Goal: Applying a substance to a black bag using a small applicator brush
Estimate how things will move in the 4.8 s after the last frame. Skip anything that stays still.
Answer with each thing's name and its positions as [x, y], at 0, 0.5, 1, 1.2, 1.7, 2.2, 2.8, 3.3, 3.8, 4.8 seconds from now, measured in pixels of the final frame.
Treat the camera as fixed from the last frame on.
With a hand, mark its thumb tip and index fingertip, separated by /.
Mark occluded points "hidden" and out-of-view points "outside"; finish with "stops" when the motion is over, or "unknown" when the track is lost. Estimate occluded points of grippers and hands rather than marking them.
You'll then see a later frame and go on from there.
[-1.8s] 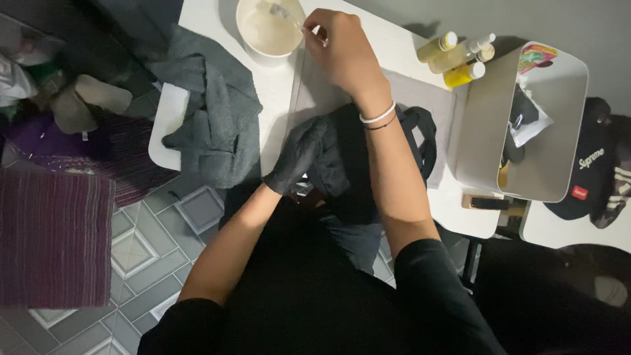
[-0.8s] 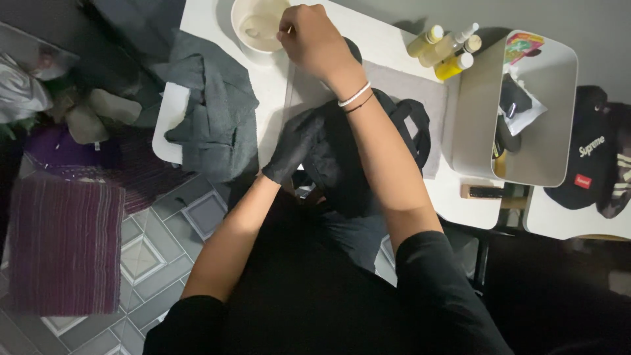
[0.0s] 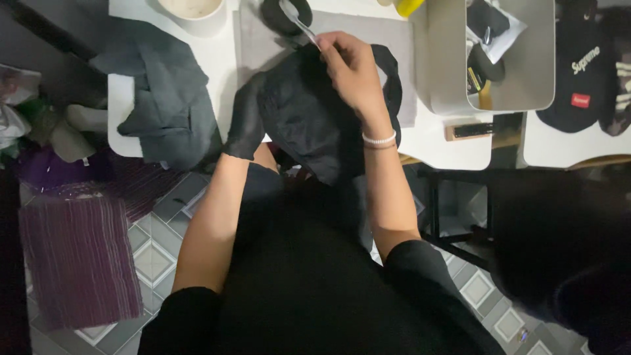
small toothbrush applicator: [307, 32] [319, 72] [314, 76] [317, 80] [309, 82] [288, 100] [312, 96] [308, 96] [313, 77] [321, 91]
left hand: [263, 80]/[273, 71] [281, 73]/[278, 68] [279, 101]/[257, 78] [278, 101]/[261, 84] [276, 104]/[259, 90] [272, 105]/[258, 108] [281, 113]/[279, 108] [286, 115]/[276, 107] [275, 82]/[265, 91] [268, 88]/[259, 76]
right hand: [320, 42]/[310, 50] [335, 87]/[323, 79] [329, 90]/[321, 83] [329, 95]/[322, 86] [319, 97]/[313, 90] [311, 102]/[306, 102] [333, 103]/[326, 96] [326, 100]/[320, 98] [327, 88]/[324, 84] [335, 103]/[329, 97]

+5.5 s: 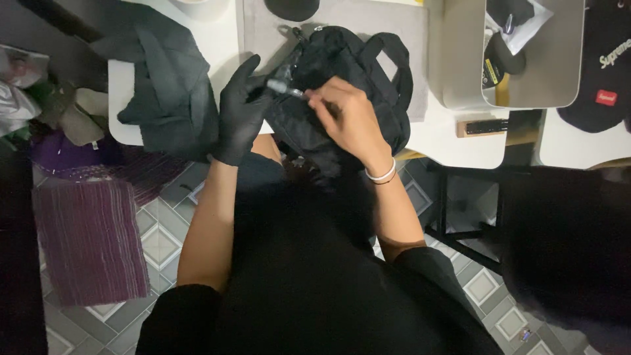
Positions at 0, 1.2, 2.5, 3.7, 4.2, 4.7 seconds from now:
small toothbrush applicator: [296, 93] [327, 60] [350, 69] [338, 58] [375, 46] [367, 43]
round black sponge pad: [292, 7] [292, 7] [292, 7] [292, 7] [303, 5] [305, 32]
left hand: [275, 85]/[259, 58] [280, 75]/[271, 58] [304, 66]/[308, 37] [303, 57]/[304, 42] [296, 11]/[293, 10] unknown
right hand: [318, 95]/[314, 96] [338, 76]/[334, 72] [362, 81]/[357, 81] [355, 69]/[352, 70] [382, 67]/[377, 62] [341, 44]/[359, 51]

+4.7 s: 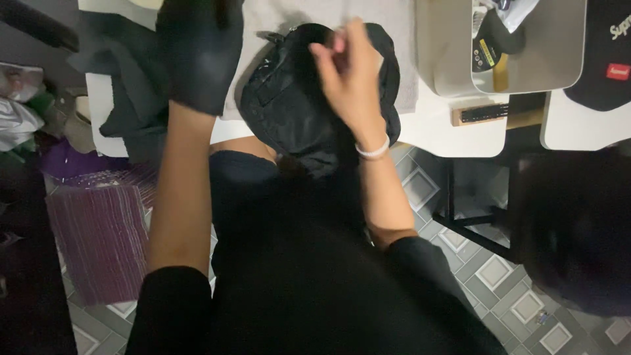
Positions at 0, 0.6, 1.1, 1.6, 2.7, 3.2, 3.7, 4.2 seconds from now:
black fabric bag: [308, 97] [315, 103] [311, 100] [312, 97] [323, 94] [365, 115] [380, 151] [351, 124]
small toothbrush applicator: [342, 41] [317, 13] [315, 14] hidden [395, 113] [314, 156] [478, 211] hidden
round black sponge pad: [283, 31] [287, 66] [265, 94] hidden outside stops
right hand: [314, 44]/[334, 50] [303, 18]/[318, 26] [299, 24]/[315, 24] [302, 22]/[322, 27] [389, 120]/[380, 128] [308, 159]/[328, 140] [446, 195]/[446, 170] [431, 66]/[443, 68]

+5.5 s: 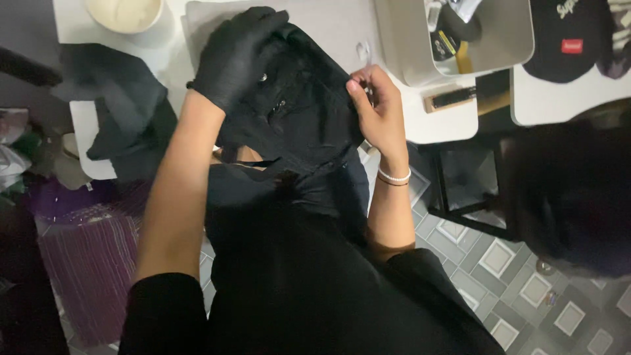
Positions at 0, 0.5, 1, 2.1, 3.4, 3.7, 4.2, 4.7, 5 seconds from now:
black fabric bag: [291, 104] [290, 90] [284, 73] [288, 87] [289, 80] [283, 79] [283, 77] [283, 62] [285, 65]
small toothbrush applicator: [367, 74] [391, 49] hidden [370, 48] [343, 46] [346, 55] [362, 37] outside [332, 4]
left hand: [270, 46]/[282, 13] [103, 56]/[165, 10] [218, 48]/[219, 57] [271, 102]/[261, 108] [238, 83]/[239, 74] [227, 85]/[225, 72] [223, 80]/[216, 80] [230, 79]/[225, 79] [247, 100]/[258, 68]
right hand: [351, 82]/[355, 93] [358, 81]/[383, 81] [346, 36]/[375, 33] [360, 50]/[370, 42] [350, 47]/[353, 45] [351, 52]/[353, 50] [356, 33]/[362, 44] outside [330, 8]/outside

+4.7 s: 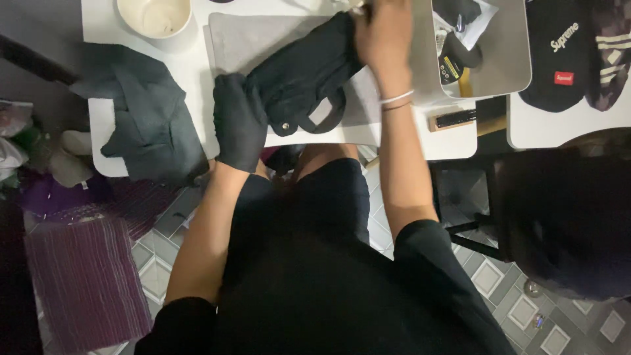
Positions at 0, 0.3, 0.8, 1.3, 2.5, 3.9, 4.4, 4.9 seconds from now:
black fabric bag: [301, 74] [302, 77] [299, 76] [314, 66] [315, 69] stops
small toothbrush applicator: [357, 10] [349, 24] [266, 10] outside [172, 15] [322, 95] [323, 89] [348, 89]
left hand: [251, 86]/[246, 86] [264, 107]/[277, 77] [290, 110]/[267, 93] [285, 120]/[265, 89] [281, 110]/[264, 83] [292, 108]/[262, 80] [296, 109]/[271, 85] [290, 104]/[266, 79]
right hand: [355, 14]/[369, 8] [348, 28]/[358, 21] [348, 13]/[340, 3] [205, 3]/[201, 9] [182, 18]/[179, 23] [344, 113]/[336, 96] [334, 110]/[326, 102] [352, 113]/[345, 110]

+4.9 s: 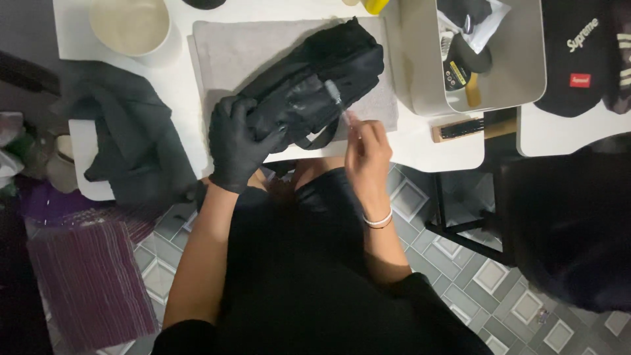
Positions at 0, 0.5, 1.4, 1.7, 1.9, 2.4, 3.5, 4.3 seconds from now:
black fabric bag: [311, 84] [313, 82] [302, 88] [296, 90] [294, 90] [302, 88] [313, 89] [307, 87]
small toothbrush applicator: [342, 107] [320, 132] [290, 124] [300, 106] [302, 106] [341, 95] [362, 108] [286, 129]
left hand: [280, 122]/[253, 97] [286, 121]/[257, 94] [255, 115]/[245, 100] [249, 115]/[245, 98] [243, 112]/[236, 90] [251, 113]/[240, 93] [245, 110]/[245, 95] [243, 112]/[244, 106]
right hand: [346, 133]/[339, 130] [341, 142]/[337, 148] [300, 140]/[297, 138] [303, 132]/[298, 128] [310, 131]/[300, 124] [351, 111]/[344, 109] [361, 126]/[361, 118] [297, 150]/[294, 147]

